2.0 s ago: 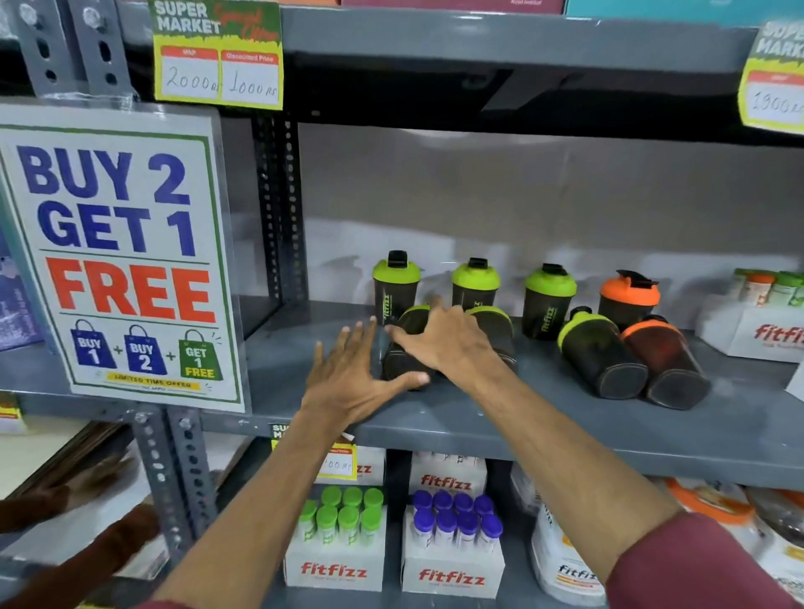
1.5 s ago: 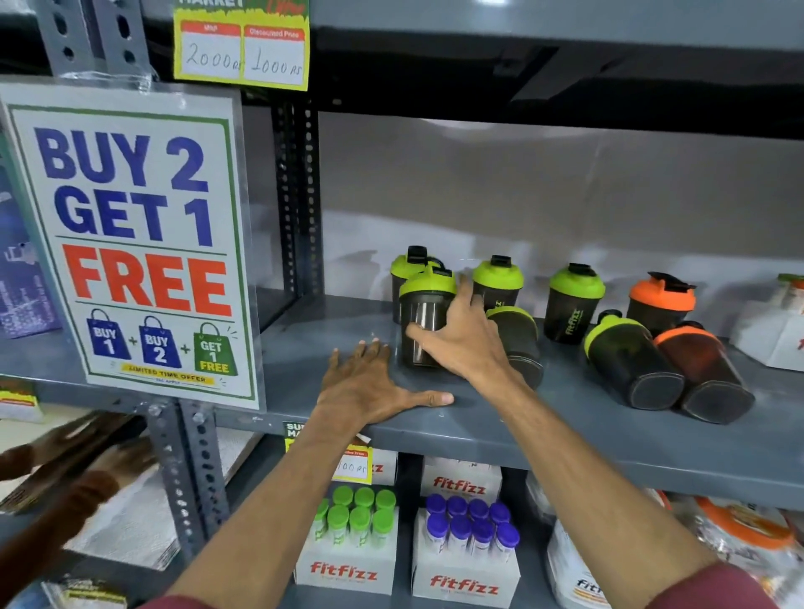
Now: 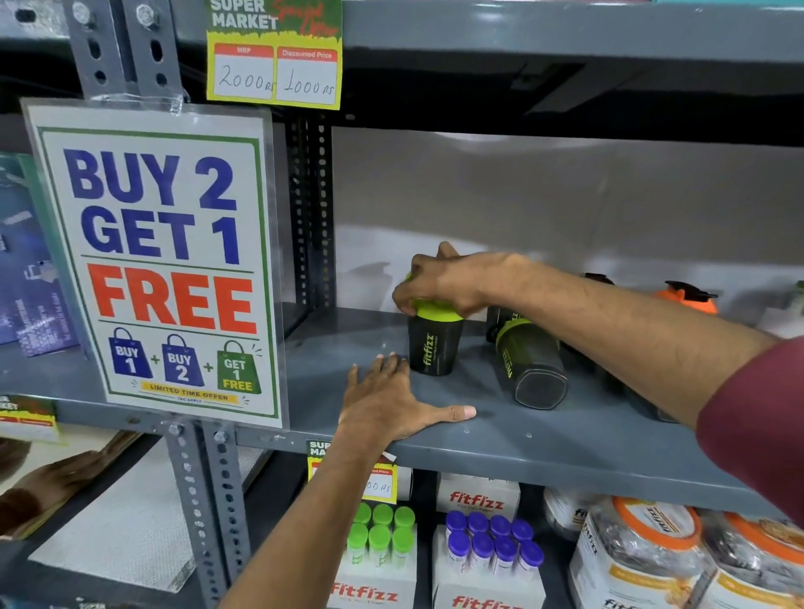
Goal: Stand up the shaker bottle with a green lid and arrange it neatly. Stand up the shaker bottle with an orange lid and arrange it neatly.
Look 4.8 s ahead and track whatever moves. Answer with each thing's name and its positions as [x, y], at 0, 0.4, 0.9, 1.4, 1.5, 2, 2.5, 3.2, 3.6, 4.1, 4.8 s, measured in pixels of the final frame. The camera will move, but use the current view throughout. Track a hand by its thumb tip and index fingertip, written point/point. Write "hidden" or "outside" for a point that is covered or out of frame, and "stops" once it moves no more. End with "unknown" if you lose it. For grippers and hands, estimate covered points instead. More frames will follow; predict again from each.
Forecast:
black shaker bottle with green lid: [529, 362] [529, 362] [535, 361] [545, 337] [543, 338] [536, 340] stops
black shaker bottle with green lid: [660, 373] [660, 373] [660, 373] [660, 373] [660, 373] [660, 373] [660, 373] [652, 359] [642, 341] [636, 343] [643, 348]
left hand: [473, 409]/[406, 355] [472, 408]/[406, 356] [547, 435]/[489, 398] [554, 416]/[492, 385] [553, 416]/[493, 386] [553, 416]/[493, 393] [551, 416]/[492, 393] [661, 436]/[601, 395] stops
right hand: [466, 295]/[418, 310] [456, 320]/[415, 285] [499, 350]/[539, 309] [516, 355]/[575, 310] [512, 361]/[571, 320] [518, 375]/[559, 347] [524, 379]/[553, 343] [628, 373]/[682, 334] [612, 367]/[663, 335] [584, 362]/[651, 351] [613, 302]/[664, 286]

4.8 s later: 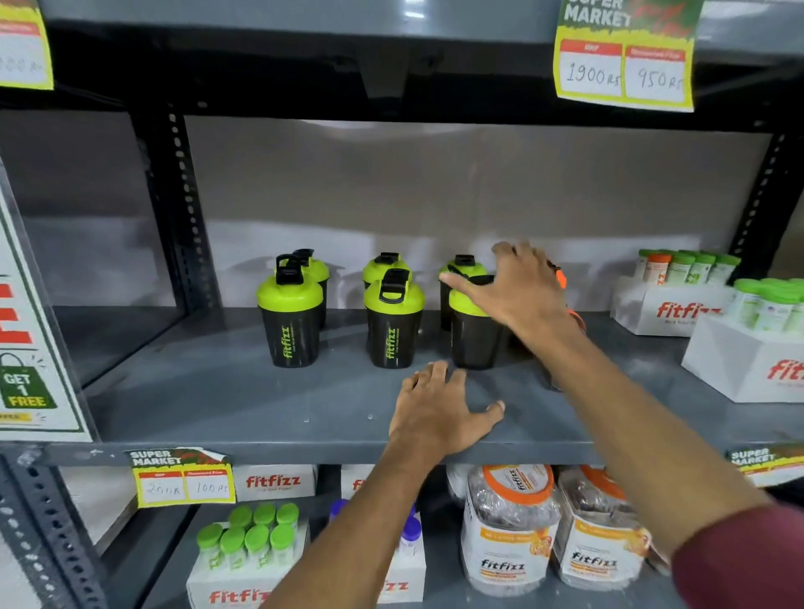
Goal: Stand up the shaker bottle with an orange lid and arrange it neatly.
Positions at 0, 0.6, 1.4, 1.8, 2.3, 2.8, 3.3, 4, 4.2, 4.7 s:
dark shaker bottle with orange lid: [563, 349] [563, 349] [563, 349] [570, 328] [565, 327] [569, 328] [558, 327] [556, 320] stops
left hand: [500, 402]/[461, 372] [501, 403]/[461, 370] [504, 405]/[471, 374] [568, 416]/[532, 383] [565, 413]/[530, 379] [565, 412]/[530, 379] [567, 411]/[530, 380] [518, 344]/[446, 336] [504, 345]/[446, 336] [503, 346]/[441, 336]
right hand: [447, 280]/[501, 262] [488, 296]/[474, 279] [533, 305]/[583, 284] [559, 320]/[596, 305] [552, 325]/[604, 278] [551, 312]/[557, 281] [572, 303]/[529, 293] [523, 350]/[587, 334] [523, 349]/[583, 332] [526, 354]/[587, 334]

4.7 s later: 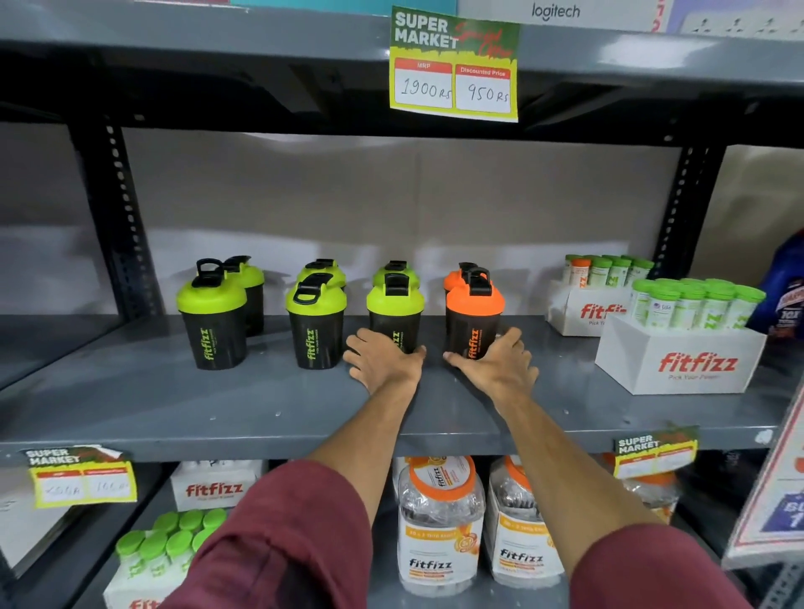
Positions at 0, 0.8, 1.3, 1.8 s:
left hand: [424, 346]/[366, 337] [243, 335]/[153, 345] [245, 333]/[188, 340] [236, 338]/[186, 340]
right hand: [445, 353]/[506, 333] [276, 357]/[351, 330] [288, 340]/[349, 332] [270, 345]/[342, 330]

